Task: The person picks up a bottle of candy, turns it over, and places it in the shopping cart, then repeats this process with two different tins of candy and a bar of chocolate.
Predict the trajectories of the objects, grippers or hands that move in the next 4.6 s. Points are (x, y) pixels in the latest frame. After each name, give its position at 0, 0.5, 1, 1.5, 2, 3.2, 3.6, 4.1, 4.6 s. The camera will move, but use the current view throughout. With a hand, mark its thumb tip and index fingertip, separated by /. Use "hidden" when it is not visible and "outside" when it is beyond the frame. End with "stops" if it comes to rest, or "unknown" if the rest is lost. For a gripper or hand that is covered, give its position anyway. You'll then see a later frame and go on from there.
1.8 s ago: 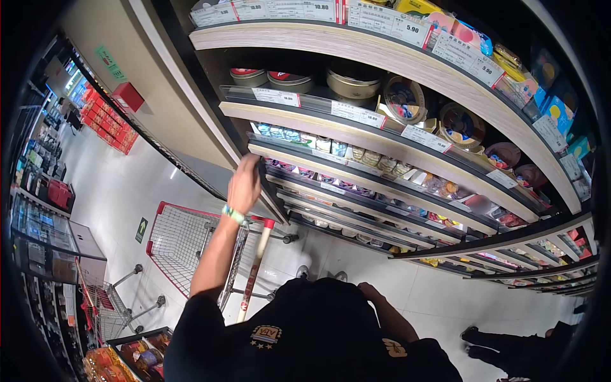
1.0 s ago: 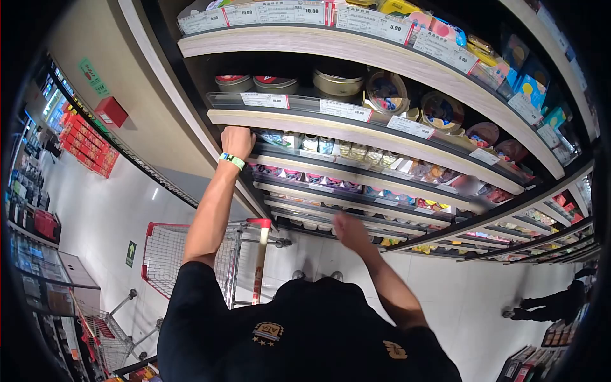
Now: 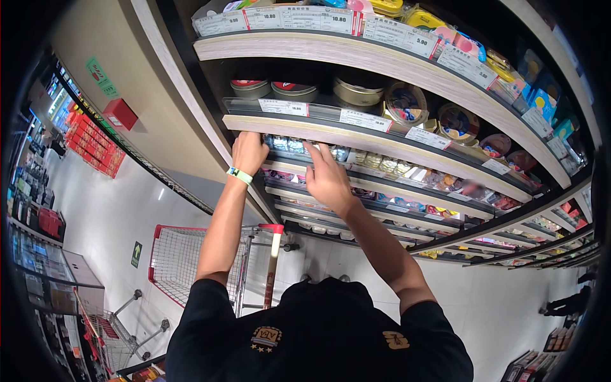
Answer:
clear bottle of blue and white candy: hidden hidden hidden (269, 163) (347, 211) (412, 200) (406, 204) (375, 192) (374, 193)
left hand: (260, 142)/(260, 131) (260, 139)/(263, 132) (259, 148)/(261, 133) (263, 170)/(256, 156) (348, 187)/(341, 175) (415, 197)/(406, 162) (405, 208)/(397, 167) (369, 203)/(369, 162) (368, 206)/(369, 167)
right hand: (314, 168)/(313, 149) (360, 238)/(360, 220) (356, 249)/(356, 233) (356, 252)/(355, 236) (354, 230)/(352, 197) (404, 233)/(421, 197) (386, 238)/(424, 209) (362, 229)/(391, 204) (362, 229)/(393, 197)

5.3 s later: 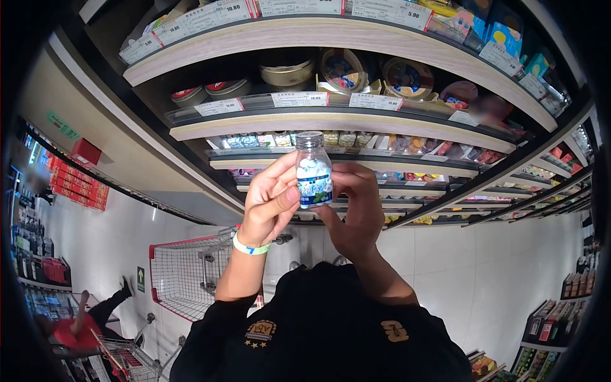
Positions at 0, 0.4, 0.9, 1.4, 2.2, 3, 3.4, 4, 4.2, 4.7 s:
clear bottle of blue and white candy: (313, 172) (303, 174) (215, 203) (203, 284) (218, 260) stops
round red Star Diary candy tin: (227, 89) (227, 89) (227, 89) (227, 89) (227, 89) (232, 80) (236, 76) (210, 123) (277, 173) (292, 199)
right hand: (317, 205)/(334, 176) (311, 207)/(329, 179) (289, 232)/(284, 205) (280, 246)/(272, 227) (276, 246)/(269, 232) (280, 253)/(285, 253) (284, 249)/(288, 251) (286, 215)/(285, 213) (290, 200)/(287, 168) (312, 182)/(301, 164)

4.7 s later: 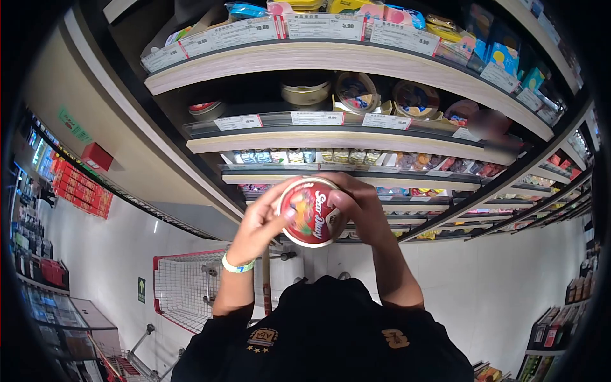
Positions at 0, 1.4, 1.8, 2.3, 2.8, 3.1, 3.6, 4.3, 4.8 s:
round red Star Diary candy tin: (311, 212) (304, 191) (309, 195) (320, 200) (330, 203) (323, 192) (345, 203) (327, 200) (331, 207)
left hand: (296, 214)/(300, 181) (317, 228)/(271, 158) (321, 230)/(274, 159) (339, 237)/(290, 164) (353, 252)/(300, 165) (359, 239)/(309, 163) (363, 243)/(338, 183) (354, 236)/(298, 188) (348, 240)/(300, 191)
right hand: (333, 196)/(321, 179) (332, 211)/(339, 168) (355, 211)/(348, 167) (363, 215)/(358, 173) (376, 215)/(362, 176) (360, 203)/(348, 178) (390, 205)/(342, 186) (362, 210)/(348, 168) (372, 209)/(353, 170)

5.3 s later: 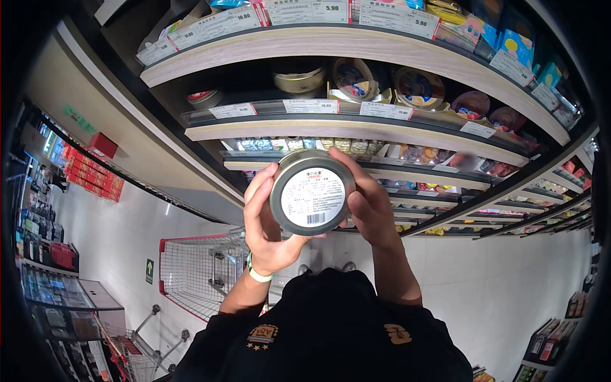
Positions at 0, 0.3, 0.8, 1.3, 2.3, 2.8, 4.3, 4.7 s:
round red Star Diary candy tin: (311, 193) (305, 180) (302, 184) (294, 192) (357, 162) (343, 185) (233, 277) (249, 282)
left hand: (329, 229)/(272, 180) (326, 220)/(272, 175) (325, 220)/(271, 177) (324, 224)/(268, 178) (320, 220)/(296, 164) (306, 196)/(312, 185) (245, 281)/(246, 278) (261, 240)/(258, 237)
right hand: (351, 196)/(333, 153) (351, 193)/(334, 148) (351, 193)/(334, 149) (349, 196)/(332, 153) (363, 192)/(347, 151) (338, 190)/(339, 184) (277, 244)/(274, 245) (280, 246)/(276, 245)

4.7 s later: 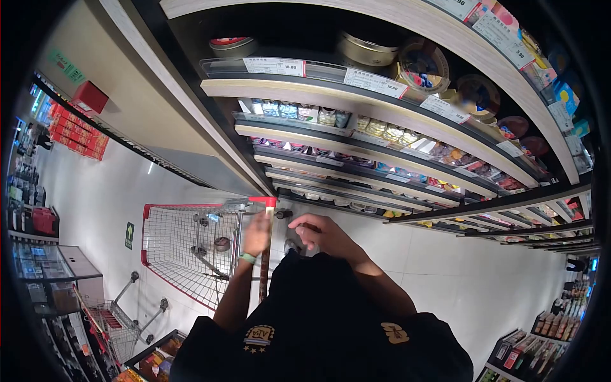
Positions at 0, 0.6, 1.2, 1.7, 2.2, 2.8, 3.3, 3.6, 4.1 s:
clear bottle of yellow and white candy: (327, 117) (327, 117) (327, 117) (327, 117) (326, 117) (326, 117) (319, 115) (318, 114) (357, 214)
wire shopping cart with red trim: (201, 252) (217, 266) (226, 260) stops
left hand: (267, 218)/(262, 213) (290, 232)/(282, 235) (312, 151)/(310, 133) (304, 112)/(297, 105) (348, 121)/(335, 111) (343, 122)/(337, 109) (332, 121)/(328, 106) (329, 125)/(322, 110) (367, 211)/(368, 187)
right hand: (302, 231)/(295, 229) (357, 244)/(348, 244) (372, 247)/(364, 245) (360, 250)/(352, 246) (362, 242)/(353, 238) (366, 244)/(357, 240) unknown

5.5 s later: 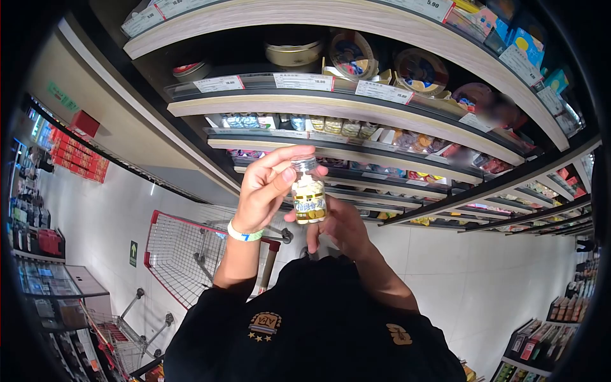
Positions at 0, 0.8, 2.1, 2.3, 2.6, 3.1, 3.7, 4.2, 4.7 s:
clear bottle of yellow and white candy: (308, 191) (320, 187) (318, 183) (320, 182) (318, 189) (314, 189) (327, 173) (318, 171) (332, 186)
left hand: (294, 171)/(312, 148) (315, 185)/(319, 149) (306, 175)/(310, 143) (303, 173)/(313, 142) (301, 175)/(321, 147) (297, 181)/(320, 150) (310, 151)/(333, 144) (327, 160)/(323, 133) (325, 155)/(341, 148)
right hand: (329, 218)/(301, 203) (331, 219)/(324, 191) (320, 221)/(335, 183) (321, 222)/(341, 181) (318, 222)/(339, 181) (318, 219)/(338, 180) (321, 204)/(348, 184) (320, 207)/(336, 177) (336, 220)/(335, 183)

